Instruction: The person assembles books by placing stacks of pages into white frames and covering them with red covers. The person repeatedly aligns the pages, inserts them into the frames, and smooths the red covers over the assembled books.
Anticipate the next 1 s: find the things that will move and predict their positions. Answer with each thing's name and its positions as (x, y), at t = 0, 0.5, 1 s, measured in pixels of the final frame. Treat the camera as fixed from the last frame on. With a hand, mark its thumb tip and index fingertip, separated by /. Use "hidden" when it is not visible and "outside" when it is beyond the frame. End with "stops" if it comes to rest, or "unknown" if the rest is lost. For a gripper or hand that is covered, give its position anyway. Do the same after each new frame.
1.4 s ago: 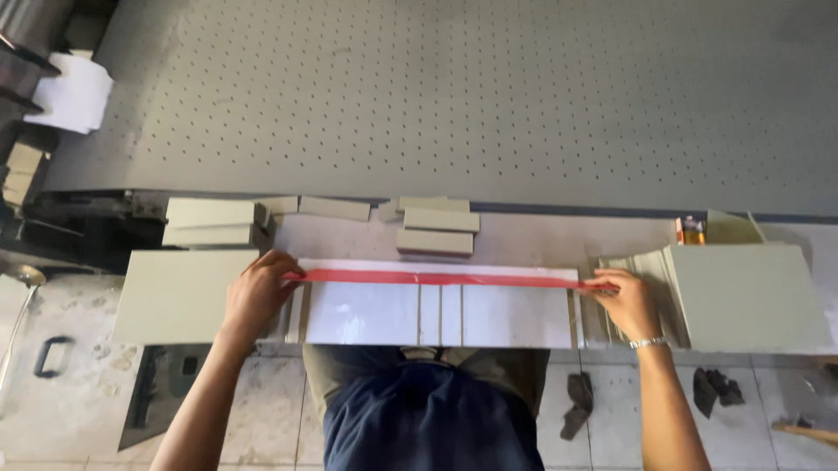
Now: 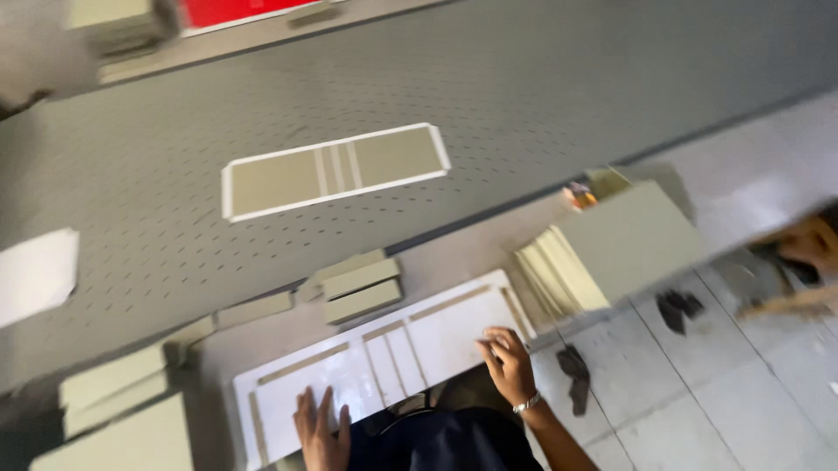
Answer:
grey cardboard panel: (628, 239) (633, 244) (533, 305)
right hand: (480, 345)/(480, 341) (594, 331)/(624, 256) (560, 341)/(512, 336)

